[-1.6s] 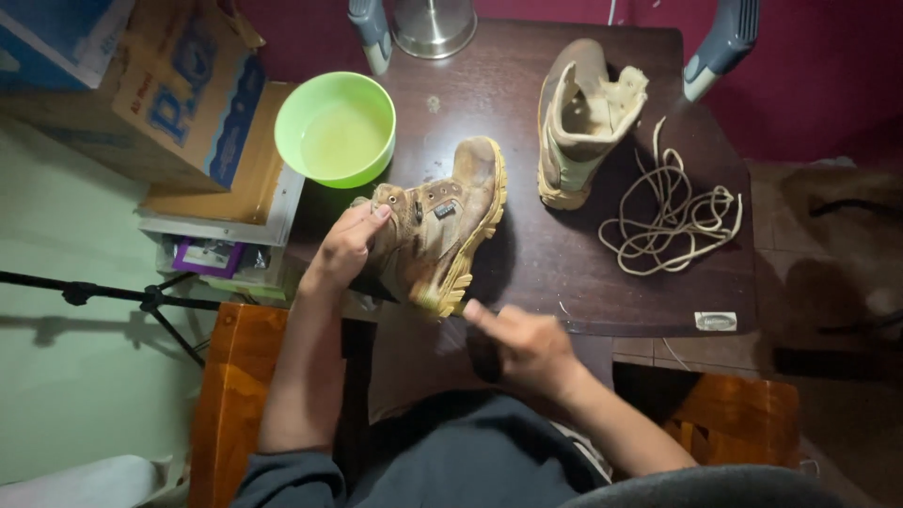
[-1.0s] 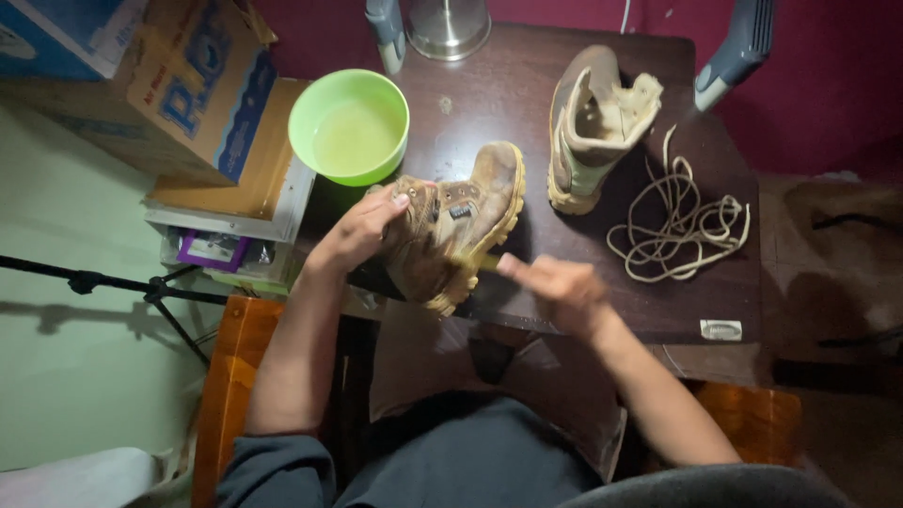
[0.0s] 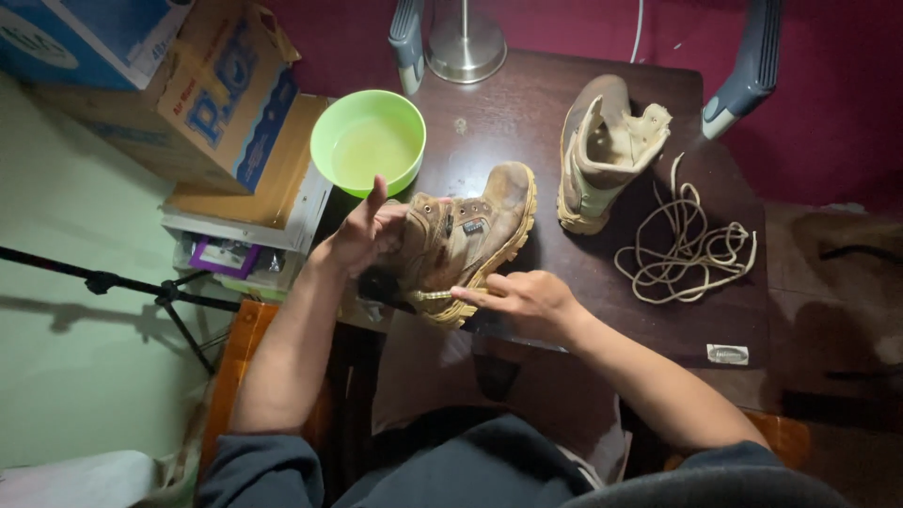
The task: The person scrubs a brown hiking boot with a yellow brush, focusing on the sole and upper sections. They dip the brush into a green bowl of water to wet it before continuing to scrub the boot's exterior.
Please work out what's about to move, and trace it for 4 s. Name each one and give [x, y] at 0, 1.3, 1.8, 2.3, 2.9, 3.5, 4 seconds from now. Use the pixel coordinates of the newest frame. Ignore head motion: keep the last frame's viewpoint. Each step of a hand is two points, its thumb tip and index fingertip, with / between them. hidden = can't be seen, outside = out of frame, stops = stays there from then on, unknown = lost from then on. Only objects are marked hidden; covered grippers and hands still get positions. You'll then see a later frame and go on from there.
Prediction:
brown hiking boot: [466, 244] [464, 243] [465, 238] [470, 238] [470, 237] [462, 235] [447, 229]
yellow brush: [451, 294] [456, 244] [473, 279] [504, 263] [489, 259] [486, 302] [471, 299]
left hand: [401, 165]/[420, 214] [361, 162]/[437, 209] [380, 174]/[443, 208] [442, 229]/[444, 231] [444, 237]/[459, 223] [443, 252]/[439, 192] [429, 242]/[421, 187]
right hand: [504, 302]/[463, 292] [517, 262]/[478, 244] [523, 301]/[490, 283] [551, 292]/[520, 264] [526, 318]/[507, 274] [524, 341]/[497, 307] [524, 325]/[485, 299]

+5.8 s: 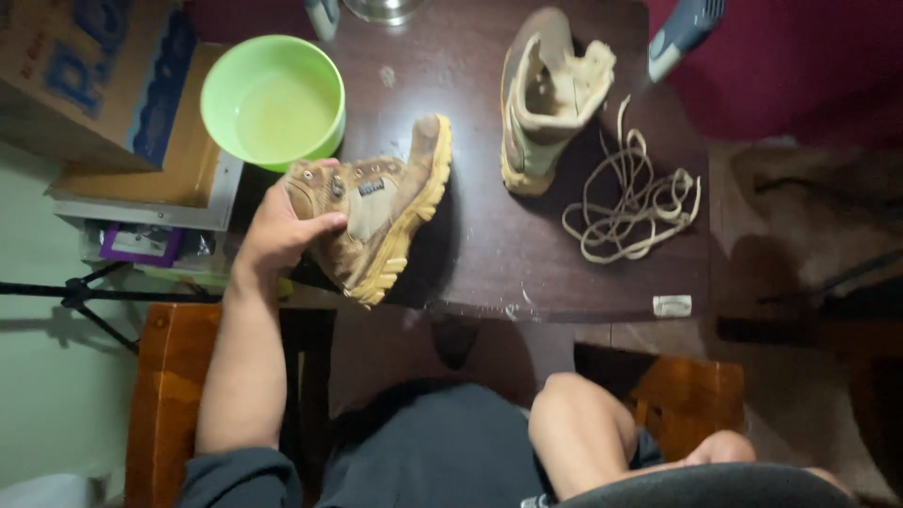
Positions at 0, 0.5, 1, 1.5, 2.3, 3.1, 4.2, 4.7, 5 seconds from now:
brown hiking boot: [375, 209] [375, 213] [376, 211] [374, 212] [375, 212] [396, 222] [415, 220] stops
yellow brush: hidden [435, 253] [473, 176] [452, 232] [466, 171] [451, 217] [460, 200] [443, 252] [451, 260]
left hand: [352, 222]/[337, 162] [351, 227]/[335, 164] [352, 225]/[336, 161] [351, 226]/[336, 164] [353, 224]/[342, 163] [374, 233]/[361, 164] [400, 242]/[359, 145] [379, 223]/[350, 137] [392, 230]/[364, 141]
right hand: outside [493, 265]/[457, 254] [528, 212]/[492, 181] [520, 261]/[473, 232] [505, 212]/[479, 182] [501, 272]/[471, 224] [484, 260]/[462, 210] [495, 312]/[462, 263] [506, 323]/[468, 274]

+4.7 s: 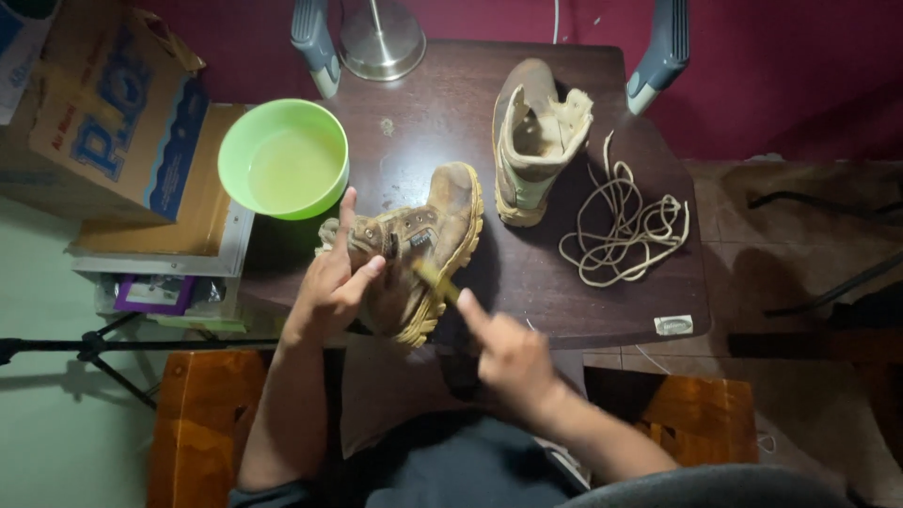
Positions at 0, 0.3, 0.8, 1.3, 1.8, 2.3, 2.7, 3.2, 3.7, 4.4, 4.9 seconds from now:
brown hiking boot: [413, 254] [416, 257] [420, 265] [418, 266] [404, 259] [384, 261] [369, 256] [378, 251] [382, 256] [367, 271] [367, 265]
yellow brush: [444, 286] [452, 293] [492, 257] [480, 315] [461, 339] [477, 226] [463, 261] [492, 266] [491, 243] [471, 298] [487, 260]
left hand: [383, 263]/[353, 187] [395, 269]/[366, 190] [410, 272]/[380, 197] [413, 276]/[385, 205] [394, 267]/[368, 197] [365, 264]/[336, 190] [354, 258]/[329, 191] [382, 263]/[355, 195] [387, 267]/[364, 193] [376, 287]/[362, 214] [386, 282]/[375, 225]
right hand: [498, 341]/[462, 296] [509, 351]/[469, 305] [539, 301]/[506, 267] [527, 354]/[499, 334] [517, 394]/[476, 343] [525, 254]/[487, 229] [520, 298]/[481, 265] [567, 287]/[508, 260] [551, 268]/[505, 242] [526, 318]/[487, 303] [534, 279]/[500, 262]

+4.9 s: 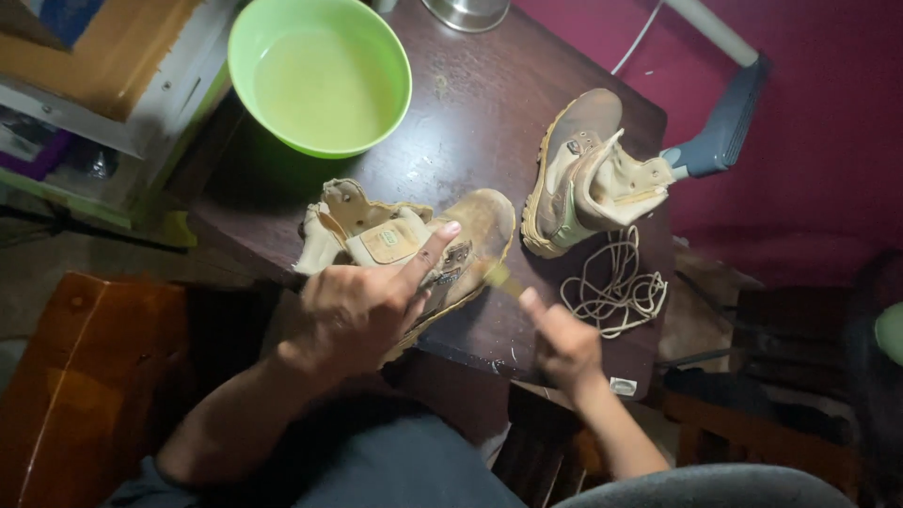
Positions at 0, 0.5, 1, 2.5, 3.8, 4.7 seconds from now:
brown hiking boot: [419, 268] [416, 263] [414, 263] [418, 273] [441, 285] [438, 287]
yellow brush: [509, 285] [501, 294] [485, 318] [535, 241] [498, 264] [493, 262]
left hand: [429, 292]/[453, 229] [413, 280]/[452, 227] [422, 285]/[446, 222] [433, 291]/[466, 242] [475, 338]/[501, 312] [474, 341]/[501, 318]
right hand: [547, 319]/[530, 297] [546, 346]/[523, 306] [532, 354]/[507, 328] [575, 305]/[552, 257] [540, 336]/[519, 283] [534, 326]/[513, 276]

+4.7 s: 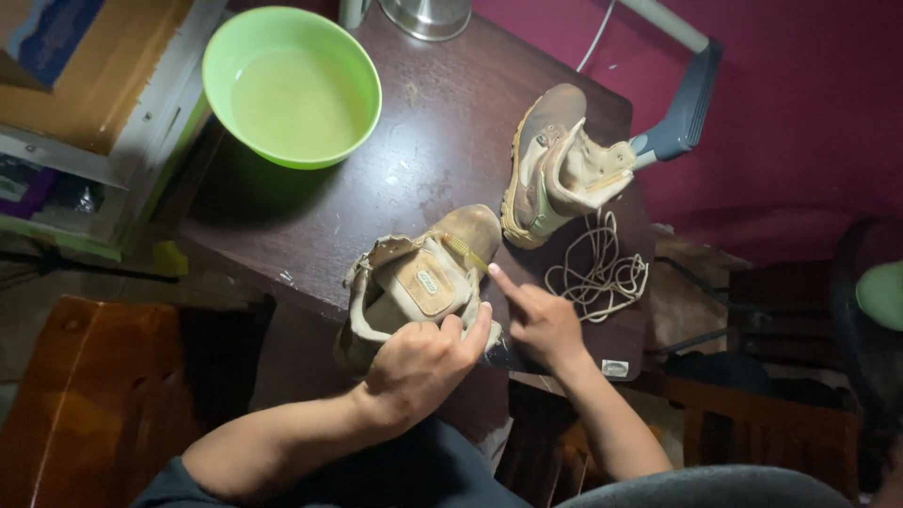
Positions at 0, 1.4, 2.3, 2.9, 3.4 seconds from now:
brown hiking boot: [422, 284] [431, 278] [425, 265] [415, 259] [423, 258]
yellow brush: [476, 260] [510, 276] [497, 287] [472, 305] [531, 283]
left hand: [460, 333]/[484, 308] [427, 355]/[433, 275] [409, 301]/[404, 262] [400, 277]/[377, 259] [430, 319]/[433, 272]
right hand: [521, 317]/[496, 270] [539, 337]/[524, 288] [517, 343]/[512, 307] [499, 369]/[487, 326] [546, 333]/[541, 291]

